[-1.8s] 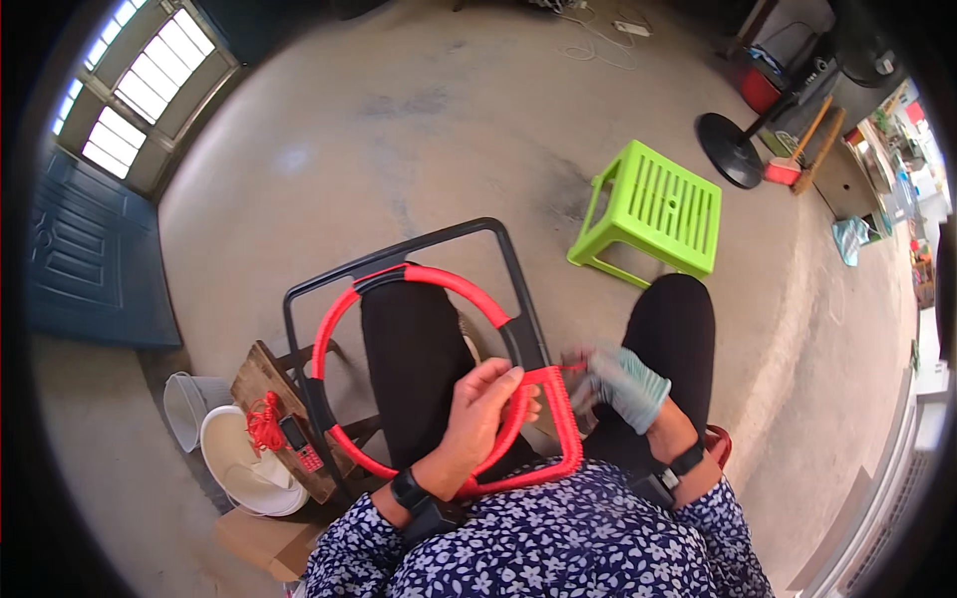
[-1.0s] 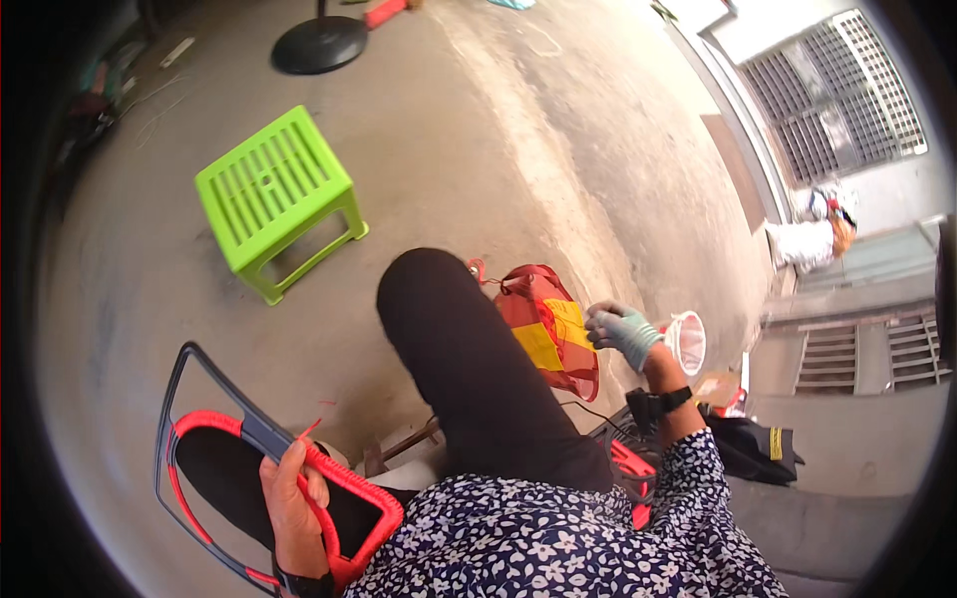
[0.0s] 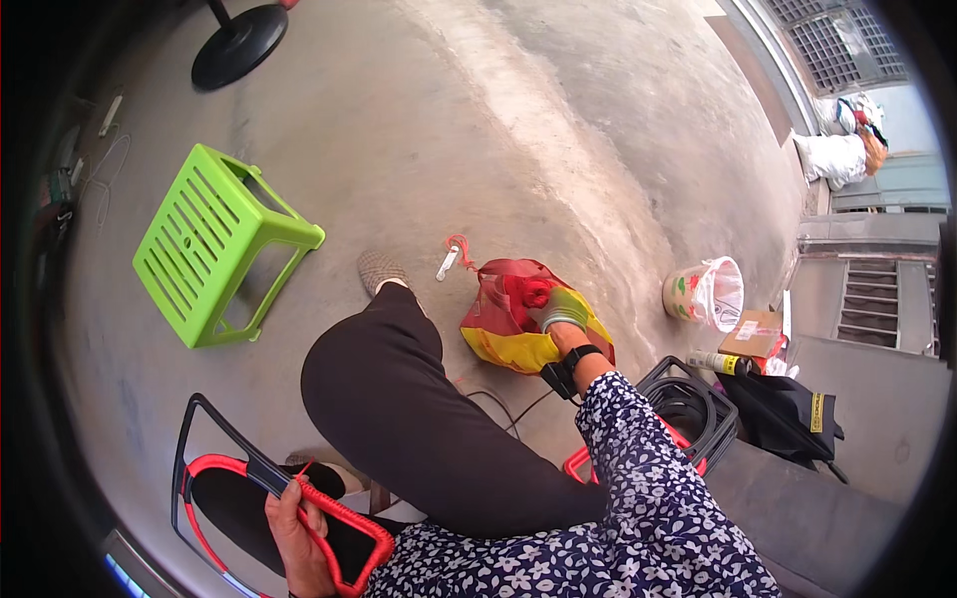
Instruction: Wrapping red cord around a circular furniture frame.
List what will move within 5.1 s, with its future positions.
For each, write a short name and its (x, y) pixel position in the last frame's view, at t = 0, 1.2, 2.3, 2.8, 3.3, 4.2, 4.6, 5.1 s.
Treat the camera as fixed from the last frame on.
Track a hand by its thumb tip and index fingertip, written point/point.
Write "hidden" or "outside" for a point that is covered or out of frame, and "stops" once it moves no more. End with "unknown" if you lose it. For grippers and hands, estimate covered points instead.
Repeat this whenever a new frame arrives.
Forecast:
black furniture frame with red-wrapped ring: (269, 511) (285, 567) outside (282, 585) outside (280, 593) stops
bundle of red cord: (532, 295) (599, 329) (303, 577) (266, 568) (388, 500) outside (346, 523) (338, 534)
left hand: (286, 480)/(303, 481) (302, 542)/(309, 540) (321, 572)/(277, 547) (267, 560)/(266, 541) outside/(350, 591) (368, 576)/(368, 575) (281, 555)/(272, 553) (325, 555)/(324, 549)
right hand: (530, 312)/(547, 302) (605, 312)/(593, 297) (289, 561)/(265, 532) (277, 492)/(264, 467) (353, 481)/(295, 484) (370, 581)/(345, 572) (341, 520)/(326, 498) (342, 527)/(324, 512)

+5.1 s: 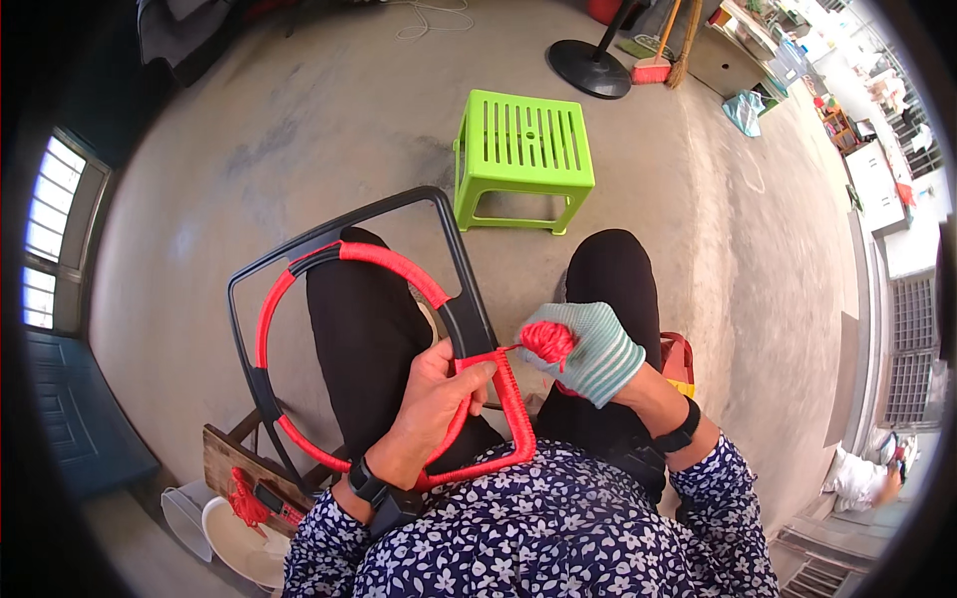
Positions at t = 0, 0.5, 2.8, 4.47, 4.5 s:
bundle of red cord: (552, 350) (514, 343) (564, 375) (550, 353) (549, 354)
right hand: (532, 356)/(534, 335) (521, 349)/(510, 329) (527, 375)/(532, 354) (512, 337)/(518, 340) (509, 339)/(517, 345)

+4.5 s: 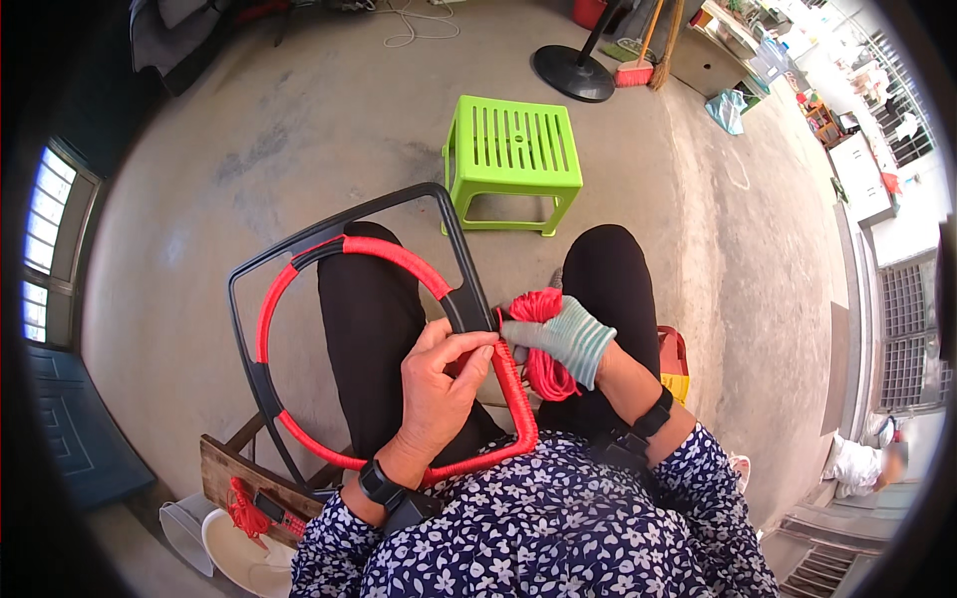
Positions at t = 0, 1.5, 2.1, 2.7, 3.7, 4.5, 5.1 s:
black furniture frame with red-wrapped ring: (374, 341) (373, 344) (375, 336) (379, 339) (360, 361) (387, 360) (387, 357)
bundle of red cord: (544, 344) (518, 358) (544, 342) (548, 350) (790, 374) (411, 307) (578, 296)
left hand: (483, 350)/(490, 340) (470, 346)/(470, 350) (476, 348)/(490, 351) (488, 353)/(496, 365) (417, 332)/(421, 347) (434, 355)/(436, 327) (456, 344)/(483, 344)
right hand: (505, 331)/(513, 338) (496, 370)/(491, 355) (508, 336)/(510, 342) (511, 345)/(515, 357) (802, 372)/(790, 370) (535, 335)/(535, 313) (609, 292)/(597, 269)

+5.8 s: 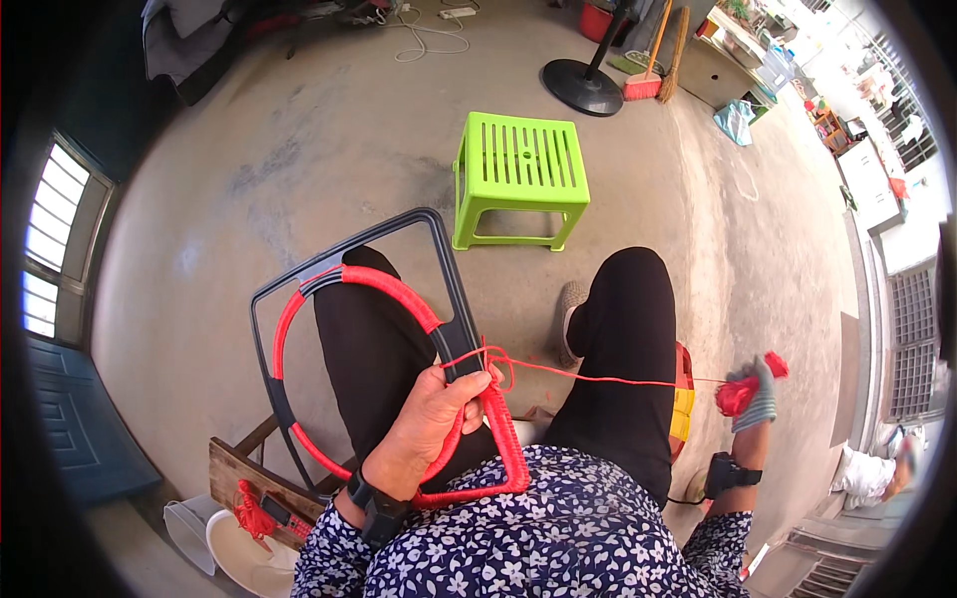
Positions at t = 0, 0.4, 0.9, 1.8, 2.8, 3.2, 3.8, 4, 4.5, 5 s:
bundle of red cord: (746, 387) (540, 349) (563, 383) (717, 403) (550, 394) (555, 366) (585, 357) (624, 341) (538, 354) (432, 364)
left hand: (487, 374)/(496, 377) (486, 376)/(493, 375) (473, 370)/(484, 373) (483, 374)/(493, 376) (498, 357)/(495, 363) (497, 354)/(495, 368) (488, 362)/(484, 369) (484, 361)/(480, 369) (439, 358)/(450, 345) (408, 379)/(397, 352)
right hand: (756, 357)/(752, 366) (503, 343)/(504, 344) (528, 396)/(511, 372) (709, 395)/(726, 371) (519, 390)/(511, 377) (512, 354)/(512, 369) (566, 319)/(565, 335) (624, 310)/(611, 305) (470, 395)/(461, 329) (460, 382)/(448, 304)

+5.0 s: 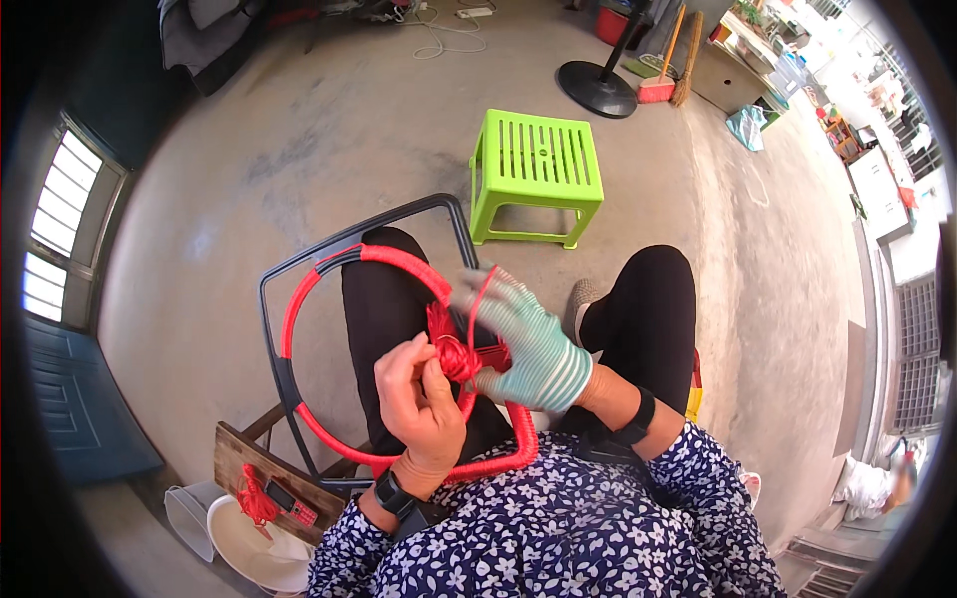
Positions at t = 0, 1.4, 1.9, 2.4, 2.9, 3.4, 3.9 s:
bundle of red cord: (450, 347) (550, 350) (554, 349) (565, 357) (761, 330) (614, 345) (567, 357)
left hand: (426, 361)/(416, 334) (492, 343)/(503, 348) (508, 351)/(506, 354) (455, 332)/(455, 317) (464, 332)/(478, 347) (465, 334)/(480, 349) (469, 342)/(481, 354)
right hand: (476, 367)/(468, 288) (518, 319)/(519, 332) (522, 331)/(531, 343) (542, 321)/(540, 333) (780, 283)/(761, 280) (600, 298)/(581, 312) (575, 298)/(562, 327)

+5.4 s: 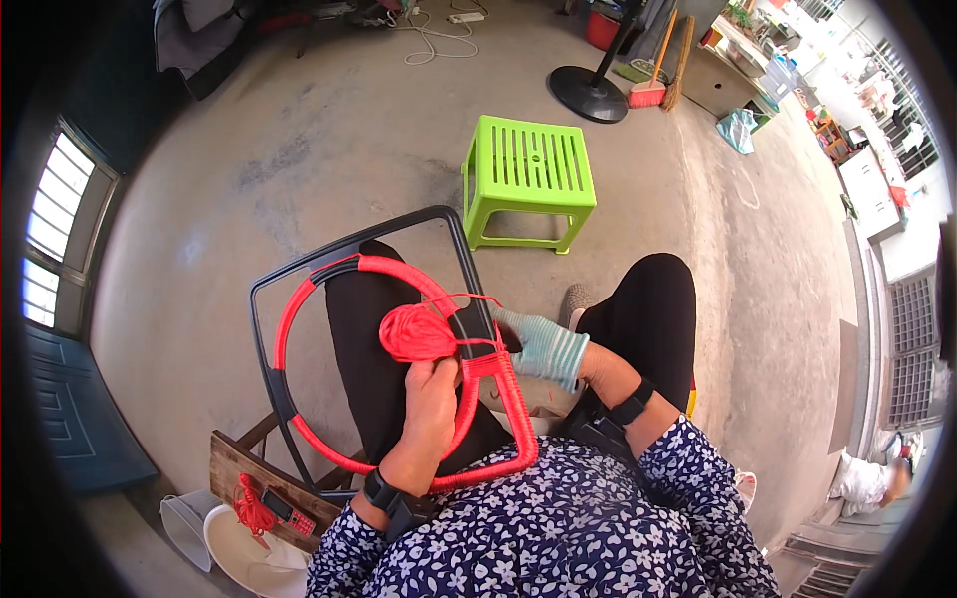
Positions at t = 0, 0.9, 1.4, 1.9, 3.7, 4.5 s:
bundle of red cord: (419, 332) (727, 361) (537, 353) (553, 358) (679, 335) (513, 323)
left hand: (451, 352)/(456, 330) (472, 350)/(476, 322) (480, 354)/(499, 345) (479, 354)/(491, 338) (455, 346)/(471, 343) (435, 360)/(428, 336)
right hand: (488, 359)/(475, 327) (749, 339)/(730, 329) (507, 333)/(509, 346) (526, 357)/(528, 356) (690, 345)/(679, 315) (524, 348)/(519, 307)

